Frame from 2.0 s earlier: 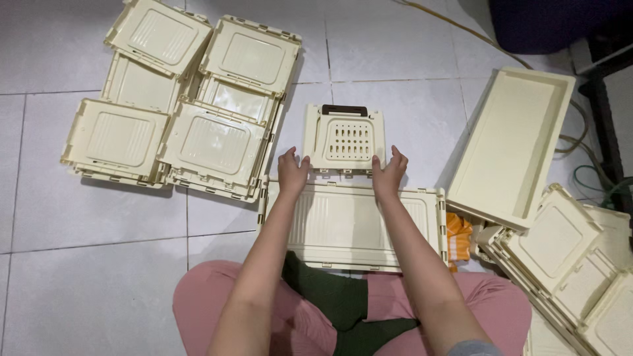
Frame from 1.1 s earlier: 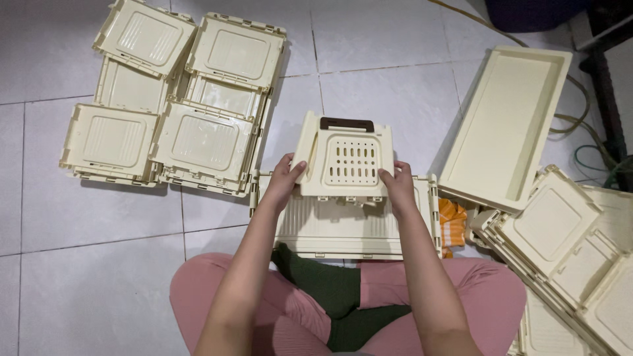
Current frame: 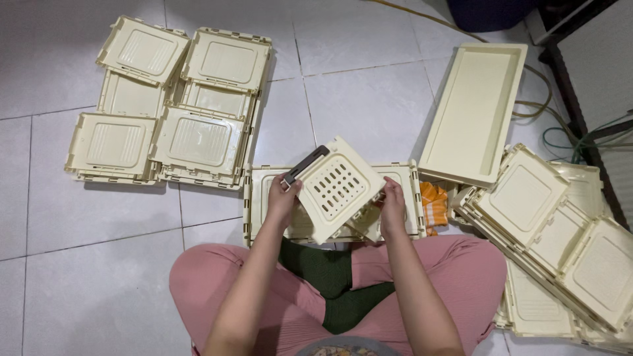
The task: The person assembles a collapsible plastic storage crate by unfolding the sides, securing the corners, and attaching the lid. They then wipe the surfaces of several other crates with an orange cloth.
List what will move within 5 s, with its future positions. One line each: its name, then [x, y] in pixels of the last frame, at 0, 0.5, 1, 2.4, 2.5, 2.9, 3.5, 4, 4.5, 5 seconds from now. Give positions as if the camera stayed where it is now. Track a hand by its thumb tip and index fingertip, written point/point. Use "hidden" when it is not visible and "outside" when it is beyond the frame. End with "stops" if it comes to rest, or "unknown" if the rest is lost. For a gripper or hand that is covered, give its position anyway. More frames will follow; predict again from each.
cream perforated panel with dark handle: [334, 188] [316, 173] [321, 175] [378, 187] [377, 187] [386, 185] [390, 193] [386, 194] [388, 192] [383, 187]
cream perforated panel with dark handle: [358, 220] [357, 202] [338, 216] [306, 178] [302, 174] [306, 180] stops
left hand: [299, 181]/[289, 173] [289, 187]/[275, 177] [296, 190]/[293, 181] [342, 177]/[336, 153] [337, 175]/[334, 151] [379, 172]/[381, 154] [403, 170]/[398, 153] [405, 190]/[396, 157] [404, 200]/[396, 159] [405, 221]/[399, 177]
right hand: [390, 185]/[384, 180] [359, 213]/[383, 184] [367, 203]/[368, 189] [394, 195]/[405, 184] [394, 194]/[406, 184] [405, 173]/[405, 173] [401, 171]/[406, 174] [405, 202]/[406, 175] [407, 202]/[405, 177] [409, 218]/[409, 180]

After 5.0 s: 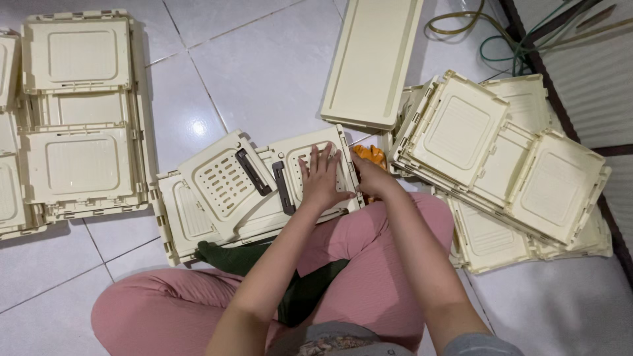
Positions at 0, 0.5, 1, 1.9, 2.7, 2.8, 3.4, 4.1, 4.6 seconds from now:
cream perforated panel with dark handle: [226, 184] [226, 184] [226, 184] [226, 184] [229, 183] [225, 182] [212, 200] [202, 208] [202, 208]
left hand: [352, 199]/[337, 152] [352, 202]/[336, 151] [352, 202]/[334, 152] [307, 188]/[283, 151] [221, 189]/[196, 175] [222, 194]/[193, 178] [181, 195]/[173, 184] [176, 197]/[172, 193] [173, 194]/[171, 194]
right hand: [359, 192]/[352, 150] [357, 192]/[352, 152] [355, 198]/[349, 151] [339, 176]/[340, 157] [297, 174]/[288, 151] [269, 177]/[265, 152] [229, 192]/[260, 154] [227, 199]/[249, 166] [229, 199]/[254, 167]

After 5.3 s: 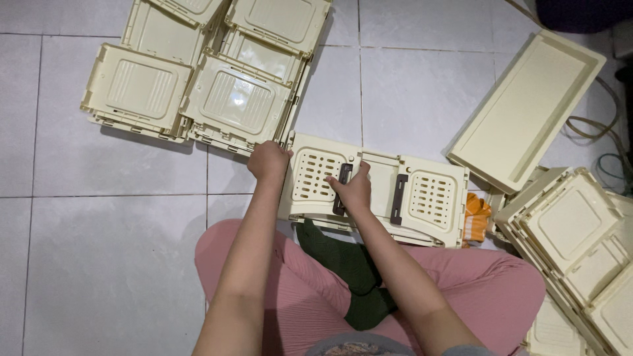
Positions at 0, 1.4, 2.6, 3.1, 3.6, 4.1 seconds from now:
cream perforated panel with dark handle: [430, 200] [430, 200] [430, 200] [431, 199] [457, 192] [488, 191]
cream perforated panel with dark handle: [318, 178] [319, 178] [288, 159] [286, 151] [282, 152] [317, 156]
left hand: [291, 153]/[281, 155] [281, 205]/[281, 161] [278, 174]/[284, 160] [291, 181]/[290, 173] [320, 180]/[306, 159] [374, 202]/[382, 173]
right hand: [328, 179]/[359, 164] [328, 179]/[360, 162] [346, 190]/[347, 175] [386, 206]/[380, 188] [424, 212]/[429, 180] [481, 213]/[489, 180]

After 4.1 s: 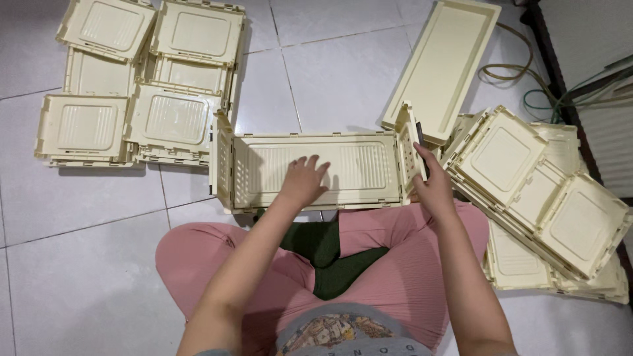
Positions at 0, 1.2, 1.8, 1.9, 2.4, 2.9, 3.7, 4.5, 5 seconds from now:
cream perforated panel with dark handle: [223, 163] [223, 163] [223, 163] [223, 163] [223, 163] [223, 163] [228, 174] [228, 181] [228, 184]
cream collapsible crate body: [316, 171] [328, 161] [328, 166] [327, 166] [335, 165] [331, 169] [317, 177] [305, 173] [299, 171]
left hand: [325, 190]/[327, 161] [351, 194]/[369, 179] [350, 183]/[361, 168] [345, 187]/[358, 170] [309, 179]/[315, 163] [309, 195]/[305, 183] [217, 183]/[202, 143] [227, 150]/[219, 126] [221, 151]/[221, 129]
right hand: [419, 177]/[417, 144] [428, 174]/[433, 143] [378, 188]/[376, 157] [378, 186]/[372, 162] [384, 178]/[371, 165] [335, 187]/[326, 171] [342, 155]/[327, 151] [242, 157]/[238, 143] [240, 147]/[240, 141]

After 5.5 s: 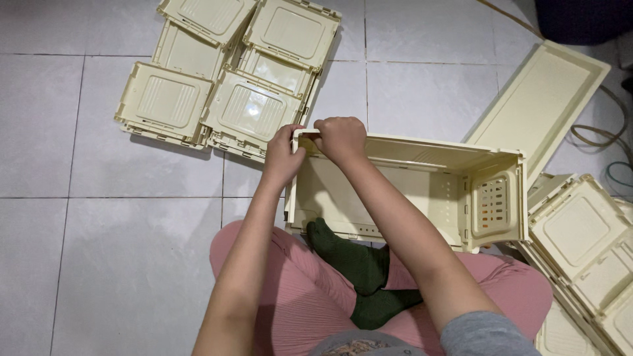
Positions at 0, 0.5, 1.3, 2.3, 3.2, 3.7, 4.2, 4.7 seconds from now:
cream perforated panel with dark handle: [497, 202] [497, 202] [497, 202] [497, 202] [507, 198] [512, 195] [510, 195] [517, 190]
cream perforated panel with dark handle: [295, 182] [293, 182] [296, 181] [292, 161] stops
cream collapsible crate body: [394, 193] [393, 194] [393, 191] [390, 186] [383, 181] [382, 175] [368, 176] [371, 177]
left hand: [298, 149]/[300, 130] [303, 145]/[293, 127] [301, 152]/[314, 134] [391, 137]/[388, 135] [457, 139]/[452, 138] [480, 143]/[474, 135] [444, 168]/[446, 161] [441, 166]/[450, 156]
right hand: [315, 137]/[319, 131] [312, 139]/[311, 123] [358, 152]/[352, 130] [469, 157]/[481, 133] [503, 155]/[507, 141] [503, 155]/[507, 139] [506, 158]/[508, 140] [509, 155]/[510, 137]

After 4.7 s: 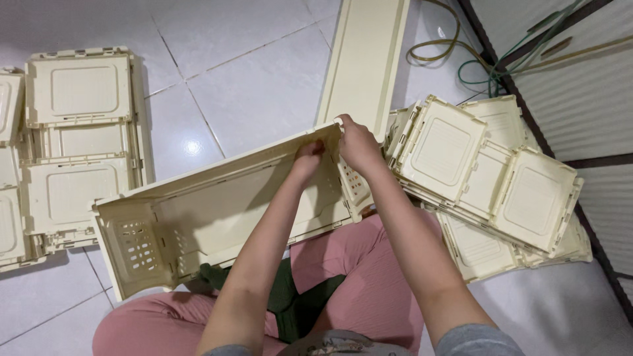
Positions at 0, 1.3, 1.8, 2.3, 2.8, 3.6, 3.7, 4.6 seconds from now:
cream perforated panel with dark handle: [353, 178] [342, 157] [337, 150] [336, 150] [331, 162] stops
cream collapsible crate body: [242, 210] [237, 196] [231, 196] [231, 196] [228, 199] [250, 187] [251, 187] [248, 192]
left hand: [319, 158]/[324, 143] [335, 211]/[341, 200] [335, 206]/[340, 196] [319, 211]/[330, 201] [288, 229]/[289, 227] [209, 255]/[211, 255] [205, 259]/[207, 258] [177, 289]/[170, 283]
right hand: [346, 137]/[341, 117] [353, 209]/[349, 195] [351, 201]/[348, 186] [347, 201]/[351, 190] [298, 232]/[294, 226] [232, 258]/[227, 252] [227, 259]/[220, 255] [192, 279]/[182, 272]

